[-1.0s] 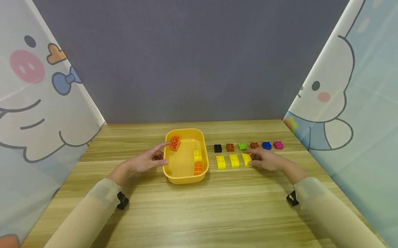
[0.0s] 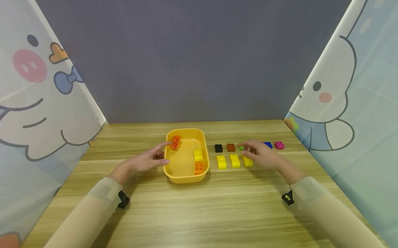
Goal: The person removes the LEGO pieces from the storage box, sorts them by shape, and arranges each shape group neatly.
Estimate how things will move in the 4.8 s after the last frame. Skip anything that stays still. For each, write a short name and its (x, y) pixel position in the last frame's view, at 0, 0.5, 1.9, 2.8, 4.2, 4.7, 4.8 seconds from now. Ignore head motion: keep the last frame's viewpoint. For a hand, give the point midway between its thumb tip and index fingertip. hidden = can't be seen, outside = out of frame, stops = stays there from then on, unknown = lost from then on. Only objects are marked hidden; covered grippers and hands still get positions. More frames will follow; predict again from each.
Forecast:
orange rectangular LEGO brick: (175, 143) (175, 143) (182, 149) (182, 145) (210, 140) (244, 146) (249, 147)
right hand: (241, 151) (197, 144) (178, 155) (177, 147) (209, 142) (244, 149) (250, 150)

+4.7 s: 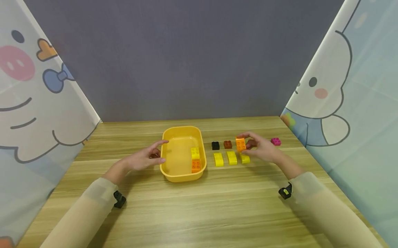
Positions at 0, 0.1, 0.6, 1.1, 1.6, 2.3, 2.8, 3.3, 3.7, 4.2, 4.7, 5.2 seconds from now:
orange rectangular LEGO brick: (241, 144) (246, 145) (259, 153) (259, 155) stops
orange rectangular LEGO brick: (196, 166) (196, 166) (196, 166) (196, 166) (196, 166) (196, 166) (196, 166) (196, 166) (188, 170) (187, 167) (186, 165) (185, 162)
right hand: (241, 147) (247, 147) (261, 154) (260, 156) (259, 156) (251, 147) (200, 149) (186, 165) (183, 168) (181, 165) (182, 168) (182, 164)

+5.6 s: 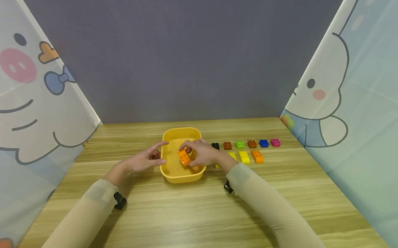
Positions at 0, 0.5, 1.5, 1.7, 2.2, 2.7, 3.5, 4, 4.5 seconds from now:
orange rectangular LEGO brick: (184, 158) (187, 147) (255, 144) (262, 146) (271, 155) stops
right hand: (181, 161) (184, 149) (256, 146) (264, 149) (273, 155) (271, 157) (272, 156) (274, 152) (246, 146)

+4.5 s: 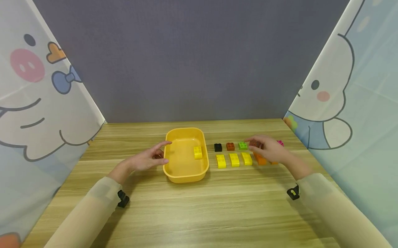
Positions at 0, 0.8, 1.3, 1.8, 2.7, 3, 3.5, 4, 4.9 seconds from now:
yellow rectangular LEGO brick: (198, 152) (198, 152) (195, 154) (193, 151) (191, 156) (189, 155) (188, 153) (185, 150) (208, 143)
right hand: (248, 147) (196, 146) (191, 155) (187, 156) (187, 160) (185, 156) (185, 154) (183, 152) (207, 145)

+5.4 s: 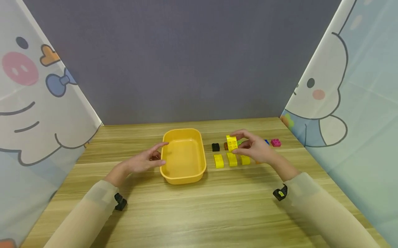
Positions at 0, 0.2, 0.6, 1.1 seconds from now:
yellow rectangular LEGO brick: (232, 143) (249, 140) (274, 142) (283, 155)
right hand: (233, 145) (251, 141) (277, 142) (286, 154)

